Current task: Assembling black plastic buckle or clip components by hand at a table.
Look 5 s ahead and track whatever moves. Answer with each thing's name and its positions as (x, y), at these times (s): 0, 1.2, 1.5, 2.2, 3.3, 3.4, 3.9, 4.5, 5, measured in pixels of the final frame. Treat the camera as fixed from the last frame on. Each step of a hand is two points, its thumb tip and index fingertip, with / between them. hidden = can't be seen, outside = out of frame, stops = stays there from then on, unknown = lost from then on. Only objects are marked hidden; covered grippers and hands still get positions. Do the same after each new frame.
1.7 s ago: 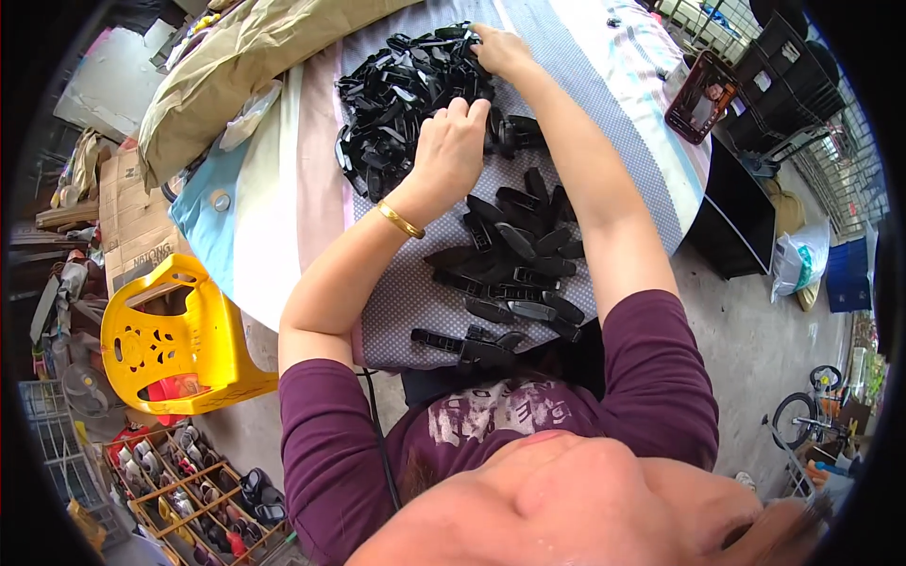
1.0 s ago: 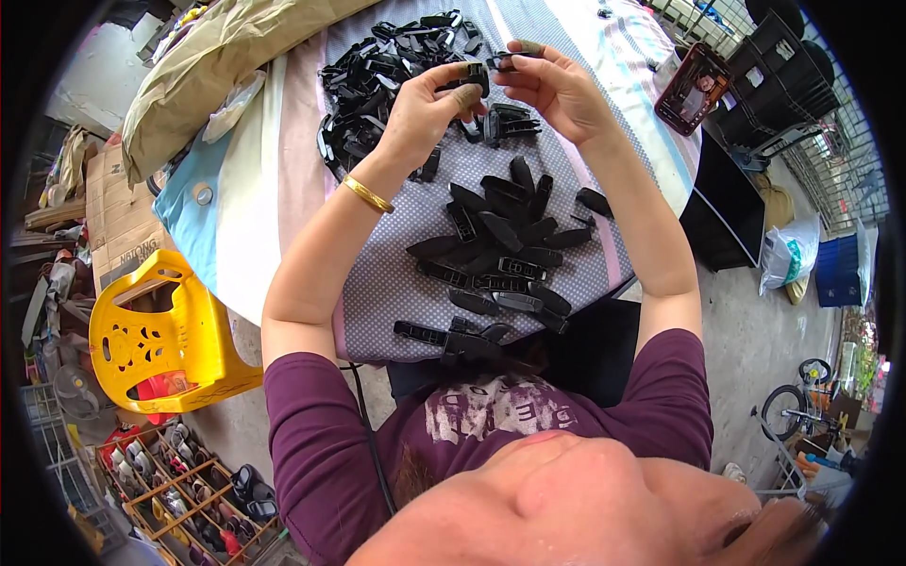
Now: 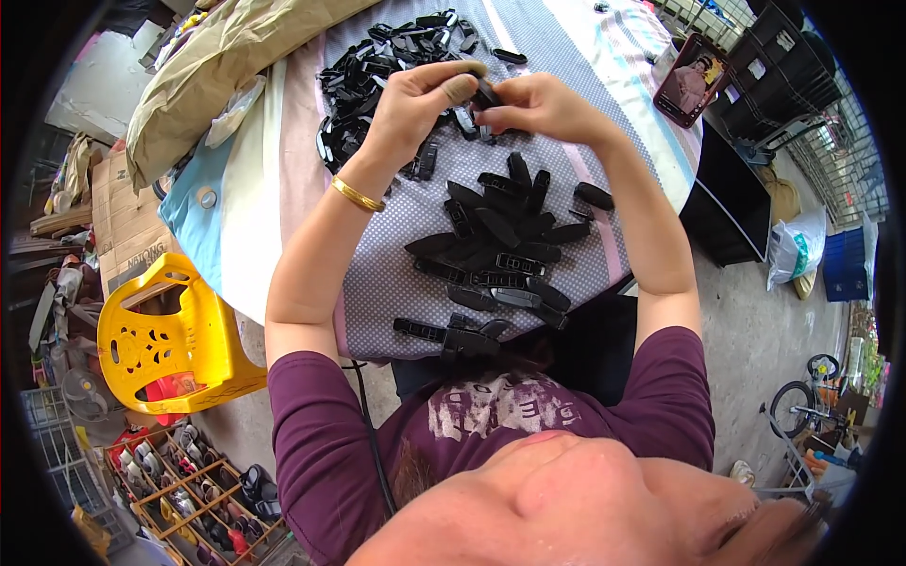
black plastic clip: (484, 92) (540, 237) stops
black plastic clip: hidden (479, 87) (476, 79) (478, 79) (527, 190) stops
left hand: (476, 89)/(485, 75) (458, 76)/(475, 73) (472, 84)/(478, 69) (460, 68)/(472, 56) (465, 130)/(463, 110) (454, 127)/(463, 109) (447, 117)/(455, 87) (452, 73)/(464, 60) (472, 81)/(474, 60)
right hand: (487, 112)/(479, 106) (496, 83)/(481, 75) (494, 83)/(486, 74) (478, 90)/(496, 73) (469, 71)/(461, 60) (485, 80)/(476, 66) (467, 81)/(483, 70) (489, 84)/(484, 63) (477, 98)/(485, 79)

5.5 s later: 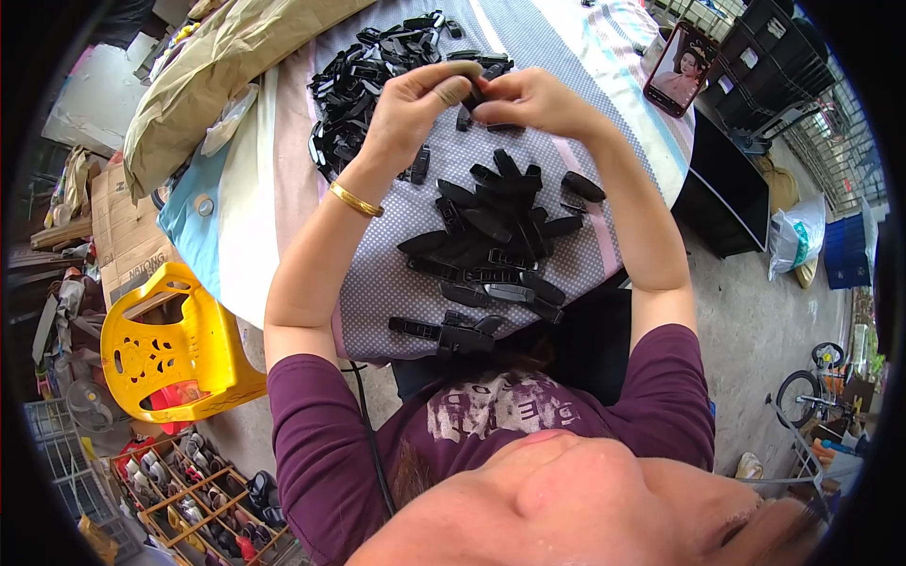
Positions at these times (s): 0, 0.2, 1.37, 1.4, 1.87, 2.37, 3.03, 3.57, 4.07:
black plastic clip: (474, 96) (502, 176) hidden hidden hidden hidden hidden hidden hidden
black plastic clip: hidden hidden (468, 68) (468, 68) (477, 85) (508, 172) hidden hidden hidden
left hand: (466, 90)/(478, 73) (514, 159)/(520, 126) (460, 83)/(461, 59) (461, 84)/(461, 59) (458, 80)/(464, 58) (507, 148)/(515, 120) (489, 144)/(504, 128) (468, 88)/(472, 79) (462, 85)/(467, 67)
right hand: (480, 108)/(476, 97) (543, 87)/(549, 68) (483, 87)/(478, 63) (482, 89)/(478, 65) (465, 108)/(469, 95) (522, 69)/(516, 72) (425, 55)/(420, 41) (501, 51)/(489, 47) (488, 88)/(484, 52)

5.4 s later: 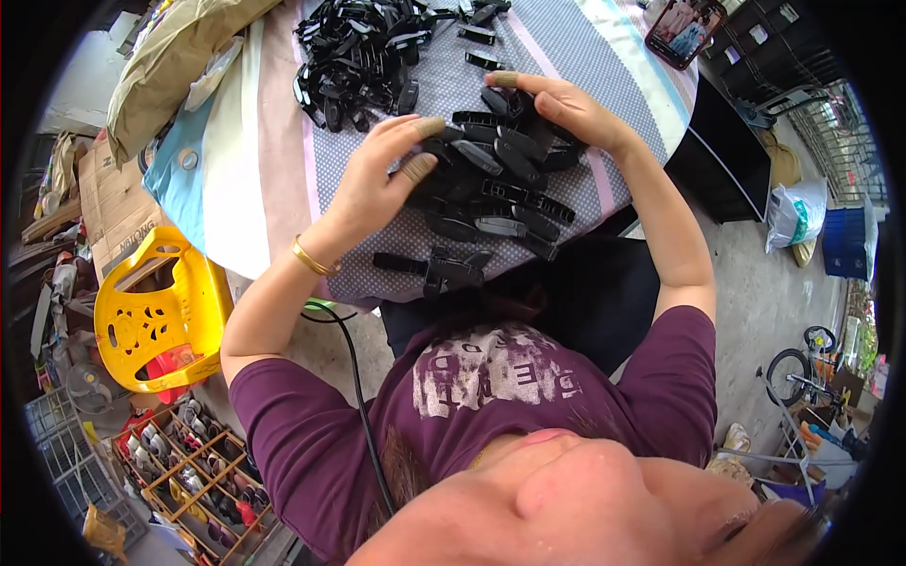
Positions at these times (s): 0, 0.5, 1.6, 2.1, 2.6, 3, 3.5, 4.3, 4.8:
heap of glossy black clip parts: (360, 51) (360, 51) (360, 32) (374, 22) (408, 36) (421, 50) (413, 42) stops
bunch of assembled black clips: (488, 177) (525, 237) hidden hidden hidden hidden hidden hidden hidden
left hand: (433, 161)/(440, 122) (513, 239)/(499, 171) (392, 87)/(338, 44) (411, 98)/(390, 45) (470, 28)/outside (519, 15)/(519, 5) (452, 74)/(470, 57) (500, 111)/(511, 87) (499, 106)/(508, 83)
right hand: (531, 104)/(493, 85) (522, 215)/(492, 154) outside (415, 12)/outside (502, 17)/outside (513, 75)/(511, 51) (522, 118)/(519, 81) (534, 103)/(520, 97) (518, 116)/(526, 98)

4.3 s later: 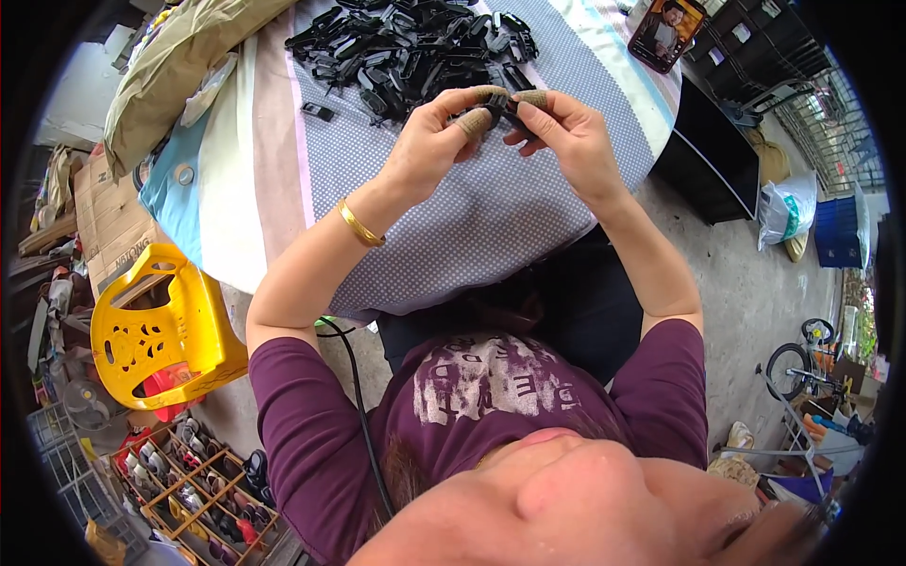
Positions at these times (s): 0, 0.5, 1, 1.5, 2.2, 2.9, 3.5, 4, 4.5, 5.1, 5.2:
black plastic clip: (505, 109) (500, 113) (496, 132) (522, 231) stops
black plastic clip: hidden hidden hidden (529, 88) (515, 89) (519, 108) (514, 202) stops
black plastic clip: hidden hidden hidden hidden hidden hidden hidden (489, 113) (508, 95) (507, 103) (507, 107)
left hand: (487, 120)/(498, 97) (486, 116)/(494, 94) (488, 128)/(500, 110) (516, 132)/(525, 109) (503, 91)/(501, 66) (506, 103)/(520, 72) (463, 142)/(461, 107) (469, 117)/(480, 101) (494, 103)/(501, 79) (504, 131)/(521, 90) (501, 124)/(521, 90)
right hand: (520, 111)/(506, 107) (505, 124)/(512, 108) (503, 156)/(496, 141) (529, 93)/(524, 77) (533, 94)/(518, 85) (507, 126)/(499, 116) (499, 124)/(486, 100) (517, 125)/(505, 107) (536, 94)/(524, 73) (515, 108)/(513, 107) (515, 110)/(512, 111)

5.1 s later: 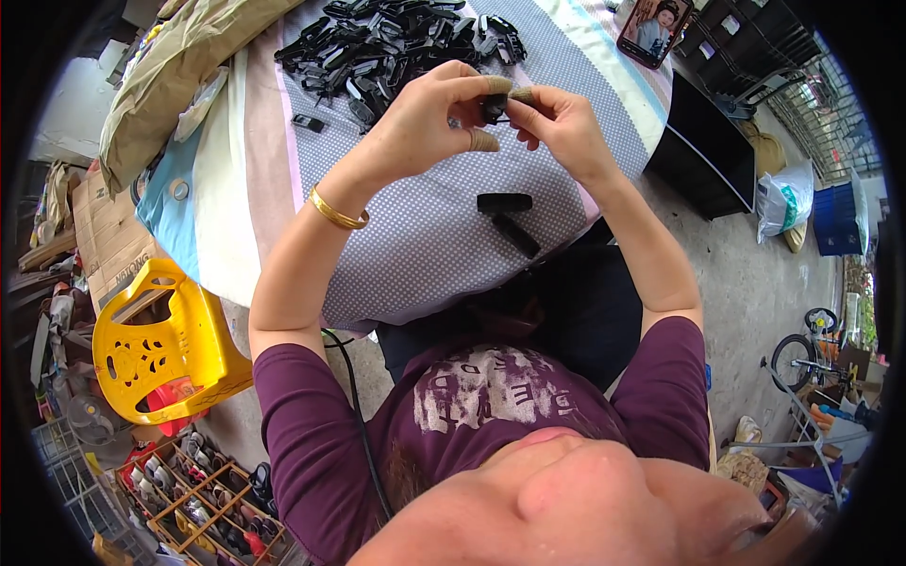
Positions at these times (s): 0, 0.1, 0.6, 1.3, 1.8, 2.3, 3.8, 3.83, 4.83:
black plastic clip: (494, 106) (494, 110) (488, 92) (501, 113) (501, 199) stops
black plastic clip: hidden hidden hidden hidden hidden (521, 82) (498, 95) (499, 97) (523, 184)
left hand: (493, 135)/(508, 93) (490, 128)/(508, 92) (494, 111)/(493, 75) (488, 101)/(501, 81) (505, 162)/(496, 145) (459, 109)/(455, 94) (482, 94)/(492, 71) (482, 95)/(493, 73) (478, 100)/(488, 90)
right hand: (503, 111)/(501, 110) (503, 114)/(501, 114) (515, 94)/(503, 100) (487, 133)/(490, 120) (480, 90)/(475, 67) (525, 85)/(523, 72) (495, 113)/(499, 90) (494, 116)/(497, 95) (491, 43)/(487, 30)

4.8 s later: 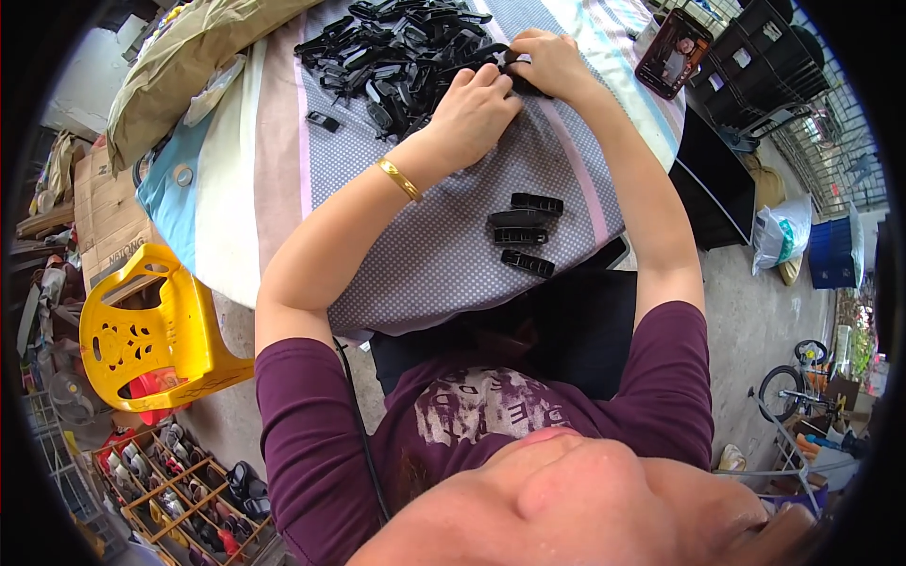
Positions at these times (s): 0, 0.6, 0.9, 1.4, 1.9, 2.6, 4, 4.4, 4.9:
black plastic clip: hidden (502, 82) (507, 86) (525, 77) (516, 90) (517, 107) (492, 185) stops
black plastic clip: hidden hidden hidden hidden hidden hidden (498, 95) (512, 106) (511, 119)
left hand: (499, 117)/(510, 108) (505, 112)/(501, 79) (484, 75)/(479, 58) (494, 67)/(518, 73) (503, 95)/(501, 70) (505, 92)/(518, 77) (502, 113)/(501, 82) (500, 114)/(504, 90) (499, 107)/(508, 91)
right hand: (515, 62)/(513, 48) (524, 95)/(525, 77) (516, 112)/(517, 80) (529, 94)/(534, 71) (517, 113)/(524, 91) (503, 127)/(499, 112) (533, 104)/(530, 83) (516, 121)/(517, 90) (503, 145)/(502, 132)

